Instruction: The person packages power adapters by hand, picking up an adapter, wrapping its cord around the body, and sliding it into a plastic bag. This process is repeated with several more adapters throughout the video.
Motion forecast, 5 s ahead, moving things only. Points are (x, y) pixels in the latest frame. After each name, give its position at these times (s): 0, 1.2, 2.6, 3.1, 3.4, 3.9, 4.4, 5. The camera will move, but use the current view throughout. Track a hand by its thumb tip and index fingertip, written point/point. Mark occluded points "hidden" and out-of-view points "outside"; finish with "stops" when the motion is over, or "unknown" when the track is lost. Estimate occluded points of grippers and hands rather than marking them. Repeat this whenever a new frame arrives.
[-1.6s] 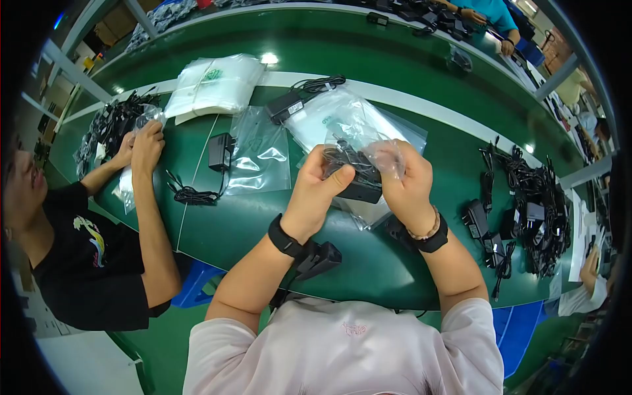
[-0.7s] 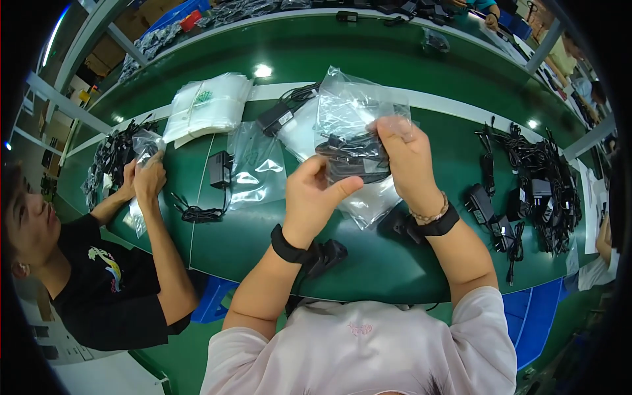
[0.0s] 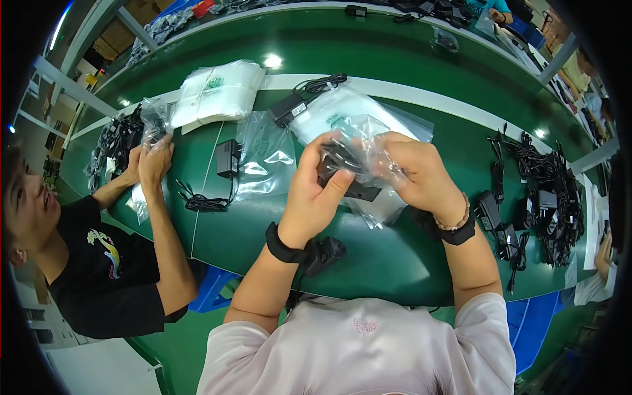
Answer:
black power adapter in clear bag: (351, 170) (351, 171) (384, 35) (385, 40) stops
black power adapter with cord: (487, 209) (487, 209) (487, 209) (487, 209) (487, 209) (487, 205) (525, 202) (341, 152)
left hand: (351, 172)/(334, 139) (327, 173)/(334, 166) (302, 178)/(300, 175) (309, 163)/(312, 164) (303, 160)/(306, 162) (318, 162)/(320, 163) (403, 192)/(401, 172) (330, 165)/(369, 105)
right hand: (382, 172)/(380, 166) (374, 146)/(352, 143) (377, 52)/(369, 37) (504, 271)/(520, 277) (390, 279)/(356, 291) (481, 232)/(494, 201) (552, 194)/(535, 178) (392, 192)/(400, 147)

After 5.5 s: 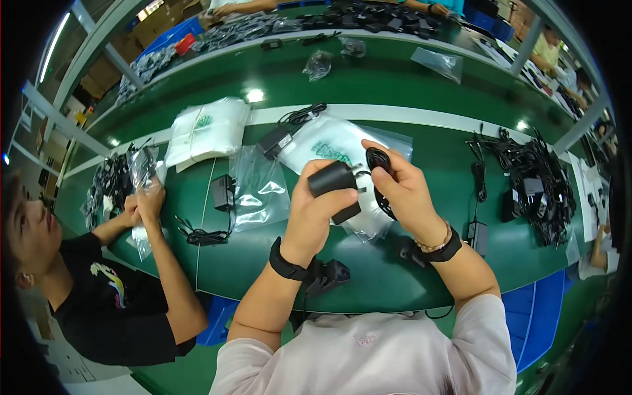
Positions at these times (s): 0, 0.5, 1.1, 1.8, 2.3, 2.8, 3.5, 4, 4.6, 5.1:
black power adapter with cord: (336, 188) (326, 190) (287, 208) (341, 171) (362, 81) (360, 78) (379, 53) (398, 113) (370, 140) (379, 146)
clear plastic bag: (437, 64) (437, 64) (437, 64) (437, 64) (351, 87) (339, 83) (359, 146) (330, 172) (338, 203) (309, 178)
left hand: (345, 188)/(338, 163) (351, 194)/(330, 169) (318, 206)/(274, 189) (370, 176)/(340, 146) (316, 177)/(299, 160) (321, 181)/(306, 166) (283, 157)/(286, 145) (280, 181)/(348, 187) (319, 205)/(319, 196) (356, 179)/(337, 181)
right hand: (373, 170)/(367, 144) (341, 220)/(348, 157) (351, 198)/(332, 206) (353, 199)/(360, 149) (368, 86)/(371, 76) (368, 81)/(371, 68) (397, 60)/(376, 53) (407, 133)/(399, 95) (379, 159)/(378, 124) (403, 148)/(365, 144)

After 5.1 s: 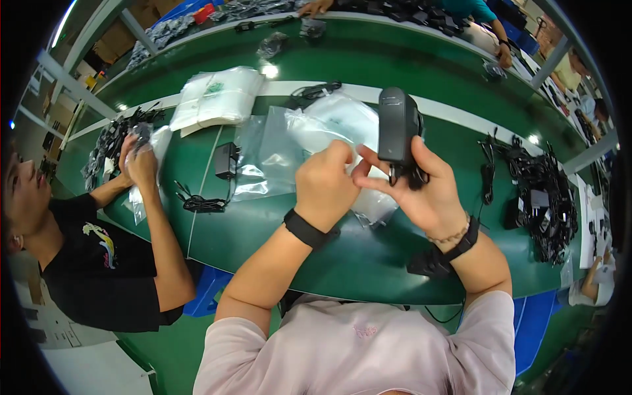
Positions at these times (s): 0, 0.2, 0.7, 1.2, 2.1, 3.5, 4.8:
black power adapter with cord: (397, 128) (404, 136) (400, 137) (366, 165) (343, 142) (335, 132) (315, 134)
clear plastic bag: (321, 148) (336, 174) (339, 181) (317, 172) (327, 143) (308, 121) (293, 147)
left hand: (366, 161)/(347, 160) (389, 182)/(370, 170) (377, 201)/(363, 171) (337, 152)/(337, 149) (354, 164)/(349, 155) (340, 181)/(337, 180) (350, 177)/(351, 166)
right hand: (420, 135)/(382, 126) (421, 140)/(393, 130) (406, 146)/(391, 138) (368, 182)/(383, 140) (361, 162)/(368, 129) (346, 145)/(354, 108) (329, 151)/(338, 109)

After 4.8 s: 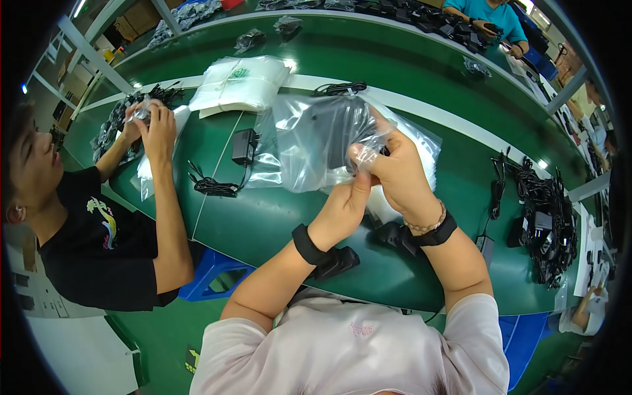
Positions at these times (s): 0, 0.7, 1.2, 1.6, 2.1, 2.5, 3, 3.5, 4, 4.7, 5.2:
black power adapter with cord: (341, 131) (332, 129) (321, 157) (330, 143) (320, 139) (315, 142) (336, 148) (350, 144) (361, 165) (370, 178) (449, 79)
clear plastic bag: (321, 140) (332, 131) (326, 161) (333, 155) (329, 145) (332, 132) (363, 130) (359, 133) (362, 158) (373, 177) (449, 79)
left hand: (370, 177)/(371, 167) (349, 154)/(340, 130) (335, 173)/(340, 151) (333, 146)/(349, 137) (332, 140)/(341, 133) (318, 135)/(323, 126) (334, 152)/(339, 126) (353, 152)/(343, 120) (354, 151)/(343, 150) (335, 151)/(343, 149) (330, 159)/(329, 151)
right hand: (354, 149)/(365, 110) (347, 150)/(349, 116) (341, 180)/(342, 134) (351, 162)/(360, 130) (365, 147)/(368, 123) (381, 130)/(373, 131) (454, 106)/(446, 90) (389, 121)/(374, 120) (390, 126)/(367, 133) (390, 163)/(372, 133) (443, 81)/(443, 66)

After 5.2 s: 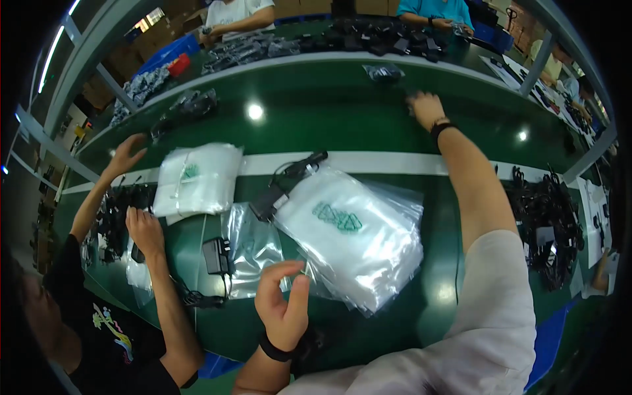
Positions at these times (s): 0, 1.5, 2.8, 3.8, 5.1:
black power adapter with cord: (415, 102) (387, 170) stops
clear plastic bag: (415, 102) (387, 170) stops
black power adapter with cord: hidden (320, 274) (328, 308) (467, 169) (438, 228)
clear plastic bag: (346, 232) (346, 232) (346, 232) (354, 227) (361, 260)
left hand: (302, 276)/(298, 268) (360, 310)/(357, 270) (378, 318)/(342, 310) (392, 258)/(380, 242) (418, 281)/(399, 279)
right hand: (410, 109)/(406, 91) (420, 326)/(407, 279) (375, 285)/(351, 283) (484, 196)/(470, 179) (462, 242)/(443, 236)

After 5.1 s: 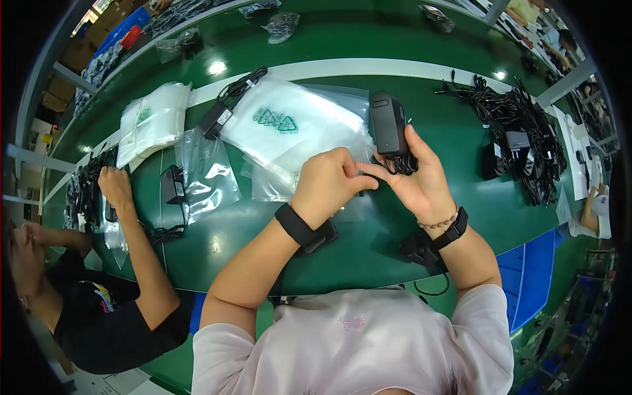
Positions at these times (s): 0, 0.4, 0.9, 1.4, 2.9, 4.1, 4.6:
black power adapter with cord: (389, 126) (368, 154) (360, 158) (307, 138) (251, 143) (300, 161) (307, 190)
clear plastic bag: (306, 163) (304, 167) (313, 133) (273, 131) (255, 142) (308, 140) (304, 180)
left hand: (370, 180)/(349, 177) (340, 143)/(329, 158) (360, 158)/(351, 152) (359, 153)/(347, 146) (269, 150)/(271, 134) (285, 146)/(277, 158) (289, 171)/(270, 196)
right hand: (410, 129)/(388, 125) (384, 162)/(388, 127) (352, 172)/(351, 133) (335, 152)/(338, 94) (285, 147)/(269, 114) (330, 90)/(331, 57) (309, 124)/(288, 139)

